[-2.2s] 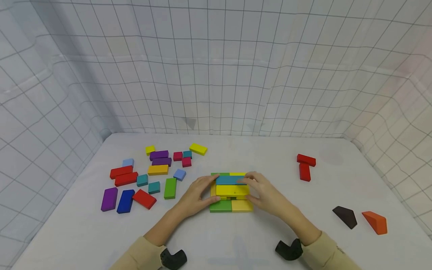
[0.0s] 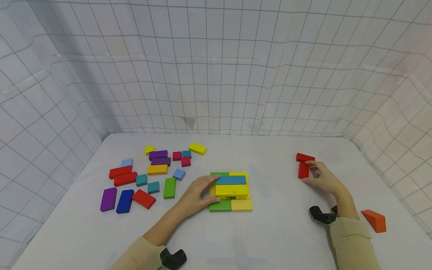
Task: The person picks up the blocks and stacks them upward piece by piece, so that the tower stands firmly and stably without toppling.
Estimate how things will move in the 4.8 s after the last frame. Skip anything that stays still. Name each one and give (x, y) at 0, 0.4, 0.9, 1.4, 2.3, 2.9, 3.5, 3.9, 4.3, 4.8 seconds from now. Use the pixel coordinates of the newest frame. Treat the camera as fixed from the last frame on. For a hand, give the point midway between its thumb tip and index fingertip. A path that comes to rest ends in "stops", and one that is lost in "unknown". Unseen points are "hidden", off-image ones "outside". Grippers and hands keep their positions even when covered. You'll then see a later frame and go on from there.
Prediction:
red rectangular block: (303, 170) (269, 169) (229, 183) stops
red rectangular block: (305, 157) (305, 157) (305, 157) (305, 157) (304, 159) (295, 162) (271, 162) (240, 181) stops
right hand: (296, 172) (262, 171) (222, 184) (219, 184) (293, 155) (285, 162) (263, 164) (233, 181) (231, 183) (230, 183)

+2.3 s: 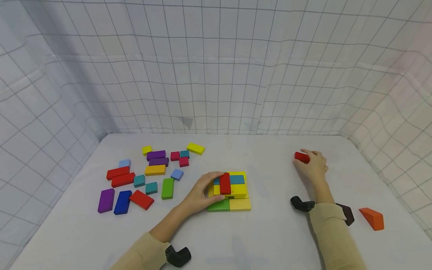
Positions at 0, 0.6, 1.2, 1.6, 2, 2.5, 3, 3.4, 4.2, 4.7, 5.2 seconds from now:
red rectangular block: (302, 157) (293, 161) (269, 162) (238, 181) (236, 183) stops
green rectangular block: (167, 188) (167, 188) (167, 188) (167, 188) (167, 188) (167, 188) (167, 188) (167, 188) (167, 188) (171, 178) (216, 171)
right hand: (291, 154) (283, 162) (262, 163) (232, 180) stops

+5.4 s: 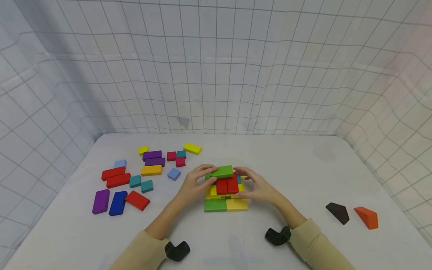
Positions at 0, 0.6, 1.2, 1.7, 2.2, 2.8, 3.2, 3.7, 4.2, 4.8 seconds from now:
short yellow block: (192, 149) (192, 149) (192, 149) (192, 149) (194, 149) (194, 146) (210, 160) (225, 185) stops
left hand: (210, 174) (215, 176) (214, 177) (193, 151) (186, 149) (186, 147) (201, 162) (217, 187) (219, 186) (216, 182)

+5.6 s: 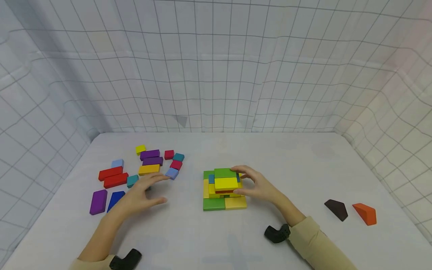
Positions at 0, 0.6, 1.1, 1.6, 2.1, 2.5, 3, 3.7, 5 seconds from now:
wide red block: (135, 201) (135, 202) (175, 177) (221, 169) (225, 170) stops
dark blue block: (115, 199) (115, 199) (115, 199) (115, 199) (115, 199) (115, 199) (115, 199) (116, 202) (212, 183)
left hand: (162, 189) (130, 203) (169, 177) (215, 169) (219, 170) (220, 170) (188, 172) (115, 202) (199, 187)

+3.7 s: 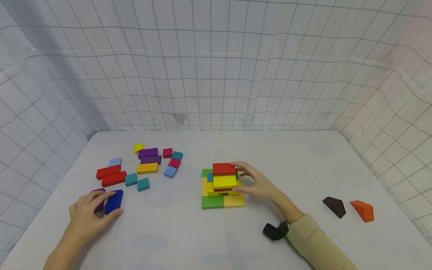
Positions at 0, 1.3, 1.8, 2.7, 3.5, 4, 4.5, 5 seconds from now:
dark blue block: (114, 202) (211, 182) (221, 180) (226, 179) stops
wide purple block: (99, 200) (99, 200) (99, 200) (99, 200) (99, 200) (97, 199) (98, 198) (133, 177)
left hand: (113, 201) (197, 185) (209, 183) (214, 180) (176, 170) (100, 191) (90, 200) (123, 182)

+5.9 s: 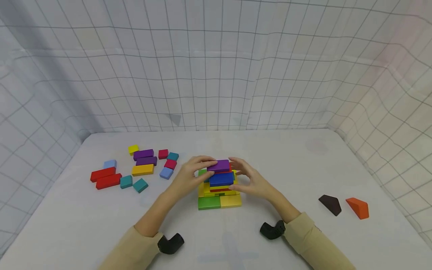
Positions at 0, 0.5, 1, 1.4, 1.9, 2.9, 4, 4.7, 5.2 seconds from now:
long red block: (109, 181) (109, 181) (109, 181) (109, 181) (108, 181) (183, 170) (221, 176) stops
left hand: (208, 169) (211, 168) (187, 164) (122, 170) (98, 184) (171, 173) (209, 178) (193, 170) (135, 169)

